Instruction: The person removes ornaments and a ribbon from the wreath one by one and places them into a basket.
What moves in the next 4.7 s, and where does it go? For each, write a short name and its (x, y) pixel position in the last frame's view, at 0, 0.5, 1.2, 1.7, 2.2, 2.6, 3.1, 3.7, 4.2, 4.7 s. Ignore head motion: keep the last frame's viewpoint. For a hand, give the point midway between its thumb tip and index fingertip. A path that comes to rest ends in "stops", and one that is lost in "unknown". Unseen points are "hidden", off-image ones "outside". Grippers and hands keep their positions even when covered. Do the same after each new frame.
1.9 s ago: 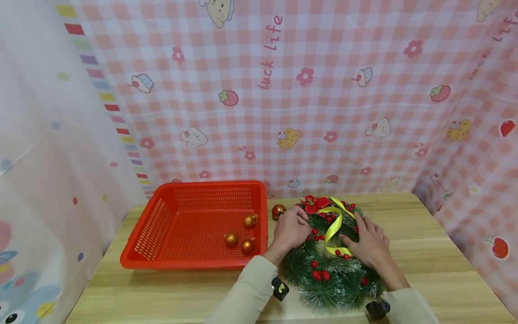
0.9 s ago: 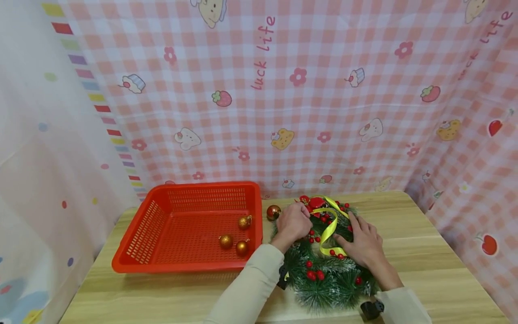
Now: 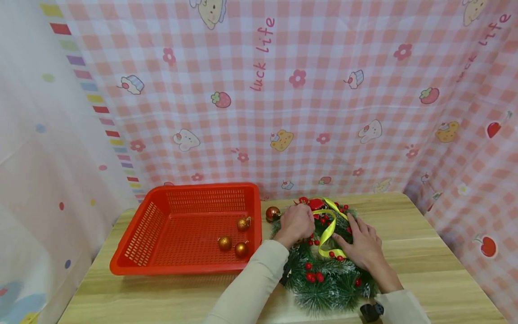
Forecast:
shiny copper-gold ball ornament: hidden (303, 243) (289, 240) (257, 239) (220, 241) (209, 244) (227, 258) hidden hidden hidden
left hand: (307, 221) (311, 225) (301, 219) (269, 214) (231, 215) (221, 218) (233, 217) (259, 225) stops

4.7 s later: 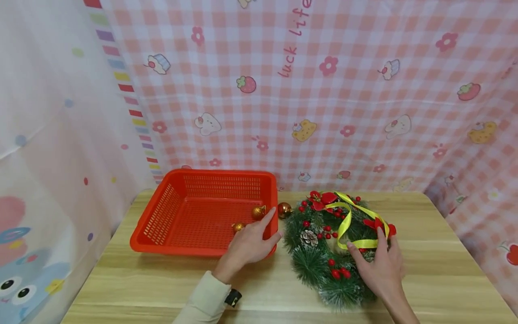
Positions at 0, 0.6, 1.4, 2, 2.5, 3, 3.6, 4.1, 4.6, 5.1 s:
green Christmas wreath: (341, 248) (342, 247) (350, 244) (351, 244) (350, 244) (351, 242) stops
yellow satin ribbon: (346, 221) (346, 219) (352, 213) stops
shiny copper-gold ball ornament: (284, 211) (284, 211) (287, 226) (287, 225) (286, 225) (291, 237) (300, 256) (299, 255) (303, 260) (305, 264)
left hand: (277, 216) (277, 216) (277, 216) (278, 217) (277, 217) (277, 217) (277, 217) (277, 217) (277, 217) (308, 231)
right hand: (359, 231) (357, 233) (365, 221) (364, 234) (371, 233) (379, 226) (381, 224) (367, 224) stops

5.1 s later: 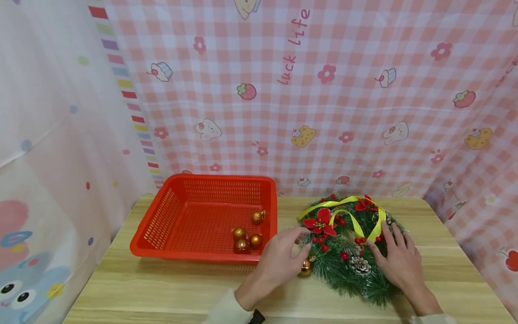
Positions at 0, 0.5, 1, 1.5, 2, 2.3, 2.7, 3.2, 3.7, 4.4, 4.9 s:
left hand: (307, 235) (315, 242) (313, 241) (313, 236) (317, 231) (320, 230) (327, 233) (328, 239) (327, 242) (322, 237) (315, 232)

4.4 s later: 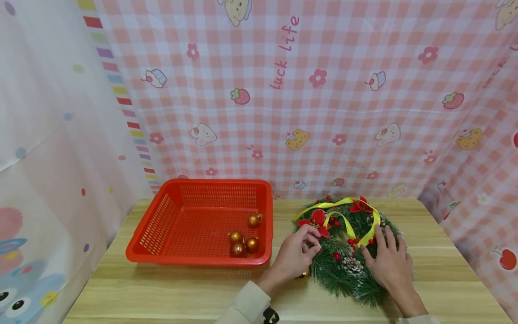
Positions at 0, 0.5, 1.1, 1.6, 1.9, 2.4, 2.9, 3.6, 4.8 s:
shiny copper-gold ball ornament: (302, 272) (295, 272) (265, 263) (236, 253) (228, 247) (229, 245) (241, 230) stops
left hand: (317, 239) (310, 234) (278, 220) (250, 210) (242, 208) (244, 209) (244, 208) (259, 217) (332, 221)

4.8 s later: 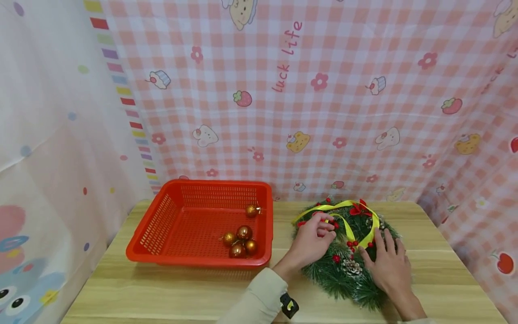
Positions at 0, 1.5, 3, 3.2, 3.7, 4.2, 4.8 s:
yellow satin ribbon: (347, 225) (349, 229) (320, 216) (308, 225) (252, 216) (214, 216) (212, 236)
left hand: (332, 223) (343, 225) (301, 202) (290, 195) (232, 175) (181, 182) (194, 199)

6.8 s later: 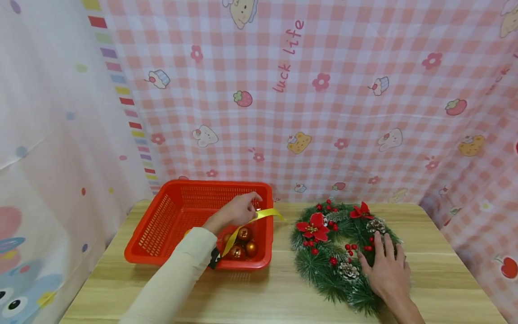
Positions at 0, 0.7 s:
yellow satin ribbon: (231, 239) (212, 223)
left hand: (258, 206) (221, 209)

